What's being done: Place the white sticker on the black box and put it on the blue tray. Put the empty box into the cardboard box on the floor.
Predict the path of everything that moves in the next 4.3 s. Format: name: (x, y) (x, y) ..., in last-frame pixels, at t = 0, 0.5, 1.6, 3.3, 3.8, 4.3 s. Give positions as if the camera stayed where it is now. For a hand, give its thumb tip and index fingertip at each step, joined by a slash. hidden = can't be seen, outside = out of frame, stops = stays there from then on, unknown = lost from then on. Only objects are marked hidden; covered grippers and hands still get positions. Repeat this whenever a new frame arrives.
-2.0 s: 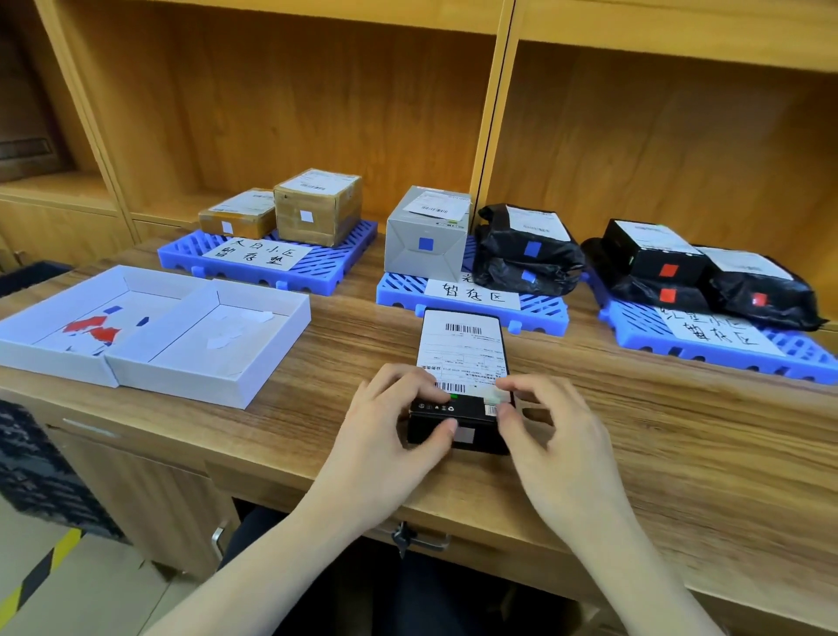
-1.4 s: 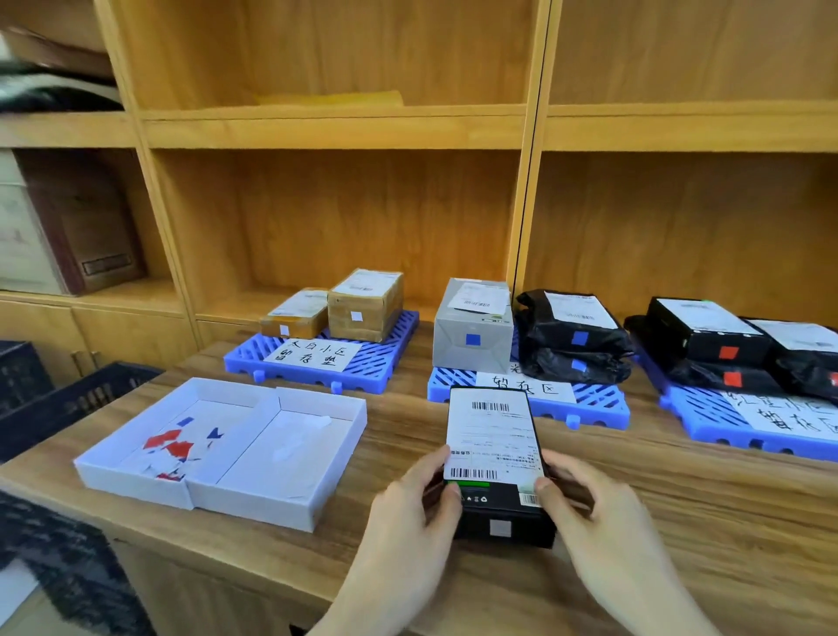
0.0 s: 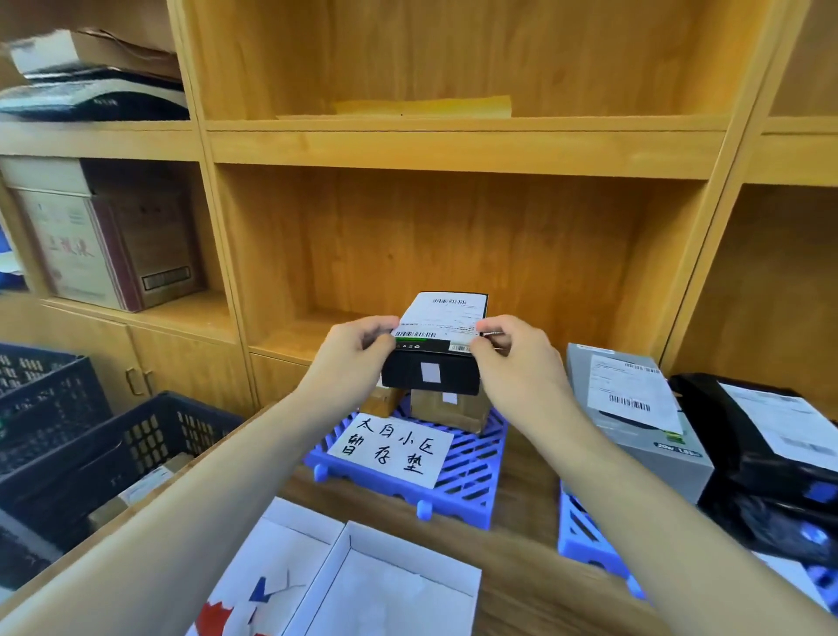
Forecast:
black box with shipping label and white sticker: (437, 341) (455, 330) (456, 329) (460, 335) stops
shallow empty white box: (390, 590) (390, 590) (390, 590) outside (382, 625) (400, 598)
left hand: (389, 332)/(419, 328) (420, 320)/(444, 318) (420, 374)/(406, 342) outside unknown
right hand: (482, 330)/(478, 317) (493, 324)/(492, 311) (478, 356)/(476, 322) (438, 561)/(420, 540) unknown

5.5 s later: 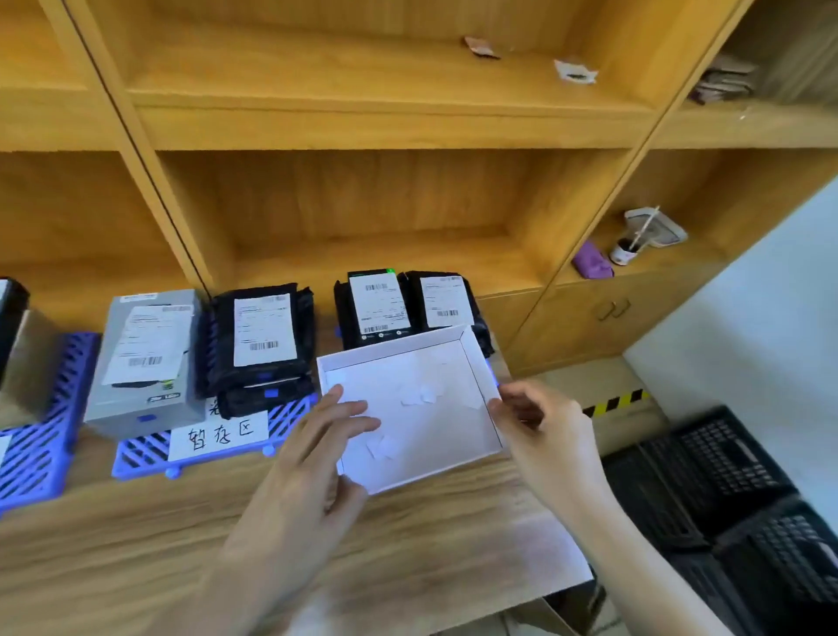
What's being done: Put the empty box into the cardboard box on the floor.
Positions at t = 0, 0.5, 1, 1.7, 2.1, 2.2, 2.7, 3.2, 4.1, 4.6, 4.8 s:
shallow empty white box: (410, 409) (607, 446) (733, 507) (692, 587) (630, 579) (612, 573) (583, 548) (595, 563) (655, 592) (662, 545) (631, 512)
left hand: (344, 476)/(381, 430) (562, 473)/(609, 422) (687, 505)/(707, 448) (665, 597)/(661, 568) (598, 602)/(605, 584) (587, 600)/(594, 584) (583, 584)/(583, 590) (584, 585)/(588, 596) (618, 606)/(615, 574) (625, 549)/(623, 513) (593, 521)/(599, 486)
right hand: (495, 402)/(493, 399) (718, 482)/(711, 468) outside/(831, 537) (768, 605)/(760, 598) (688, 568)/(675, 560) (665, 549)/(657, 548) (592, 517)/(591, 506) (616, 532)/(616, 522) (719, 629)/(710, 610) (732, 590)/(726, 585) (706, 552)/(700, 547)

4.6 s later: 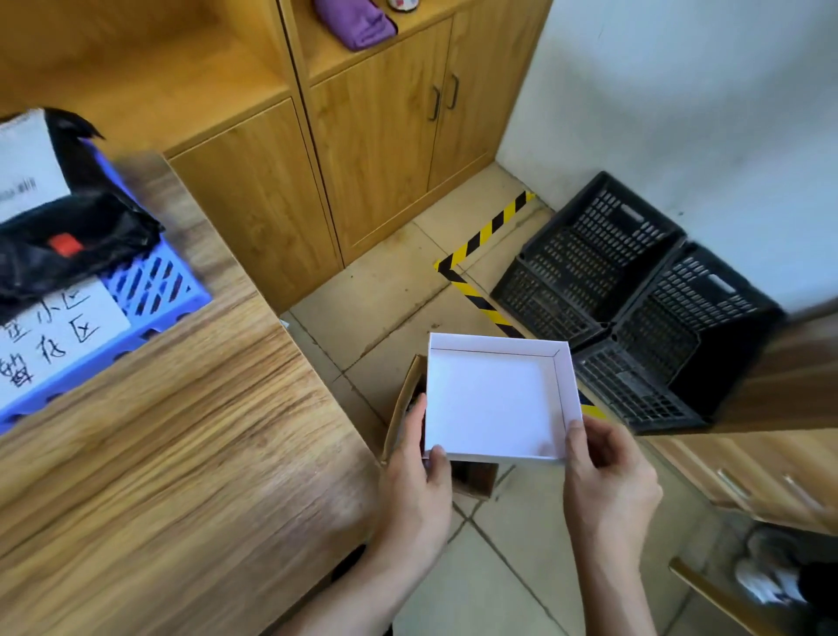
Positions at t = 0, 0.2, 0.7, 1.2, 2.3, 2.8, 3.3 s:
shallow empty white box: (501, 397) (436, 383) (185, 387) outside hidden hidden outside
left hand: (435, 443)/(426, 391) (366, 436)/(363, 379) (88, 487)/(76, 403) outside unknown
right hand: (583, 427)/(576, 422) (528, 407)/(519, 404) (305, 387)/(292, 391) outside unknown

